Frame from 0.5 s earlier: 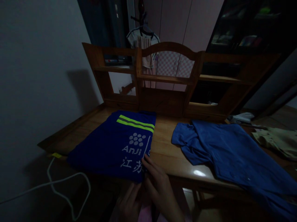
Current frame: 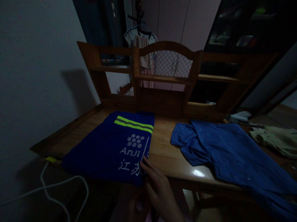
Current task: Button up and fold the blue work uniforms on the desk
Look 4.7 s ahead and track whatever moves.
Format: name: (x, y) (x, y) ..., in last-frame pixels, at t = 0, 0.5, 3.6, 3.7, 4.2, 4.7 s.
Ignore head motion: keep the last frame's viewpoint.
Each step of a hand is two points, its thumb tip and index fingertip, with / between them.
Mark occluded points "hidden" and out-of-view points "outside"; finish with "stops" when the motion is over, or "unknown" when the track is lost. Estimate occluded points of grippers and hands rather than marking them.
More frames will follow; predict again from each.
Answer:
dark blue work jacket with reflective stripes: (116, 147) (115, 146) (283, 174) (253, 165) (233, 159) (236, 153)
left hand: (147, 195)/(145, 192) (130, 183)/(134, 183) (245, 151)/(239, 143) (226, 143)/(224, 133) (191, 139)/(193, 132) (189, 137)/(191, 132)

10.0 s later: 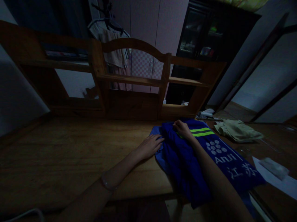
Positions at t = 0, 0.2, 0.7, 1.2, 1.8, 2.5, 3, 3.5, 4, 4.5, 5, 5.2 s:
lighter blue work garment: (160, 156) (160, 156) (160, 156) (160, 156) (160, 156) (159, 149) (158, 146) stops
left hand: (162, 144)/(166, 140) (162, 144)/(165, 140) (162, 144)/(166, 140) (162, 144)/(166, 140) (162, 144)/(165, 140) (158, 138)/(160, 132) (152, 135)/(153, 132) (153, 137)/(152, 132) (153, 137)/(155, 131) (153, 137)/(155, 129) (154, 136)/(152, 129) (155, 134)/(154, 128)

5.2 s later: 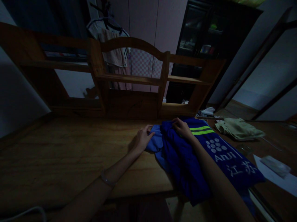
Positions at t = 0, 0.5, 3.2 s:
dark blue work jacket with reflective stripes: (207, 157) (207, 157) (223, 177)
lighter blue work garment: (157, 144) (158, 144) (159, 153)
left hand: (154, 133)/(153, 127) (154, 135)/(155, 126) (161, 135)/(162, 136)
right hand: (174, 124)/(173, 122) (174, 125)/(173, 122) (229, 206)/(225, 184)

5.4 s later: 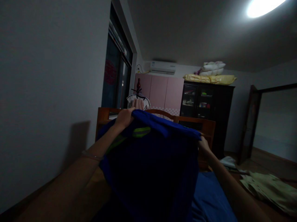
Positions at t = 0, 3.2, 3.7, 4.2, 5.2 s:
dark blue work jacket with reflective stripes: (151, 163) hidden (155, 200) (152, 208) (154, 213)

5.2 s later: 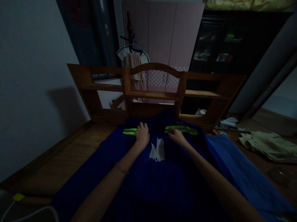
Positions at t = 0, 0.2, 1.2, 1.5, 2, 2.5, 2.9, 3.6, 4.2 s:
dark blue work jacket with reflective stripes: (153, 171) (154, 170) (155, 169) (156, 170) (152, 178) (153, 177) (155, 176) stops
left hand: (151, 132)/(150, 129) (151, 132)/(155, 129) (148, 116)/(147, 111) (148, 132)/(149, 129) (147, 141)/(148, 137) (150, 146)/(150, 143) (154, 138)/(153, 137) (154, 142)/(154, 139) (154, 142)/(153, 140)
right hand: (169, 133)/(169, 132) (165, 136)/(170, 133) (167, 134)/(171, 124) (168, 133)/(167, 126) (166, 144)/(166, 135) (168, 139)/(164, 130) (167, 138)/(165, 130) (167, 138)/(163, 137) (167, 139)/(161, 137)

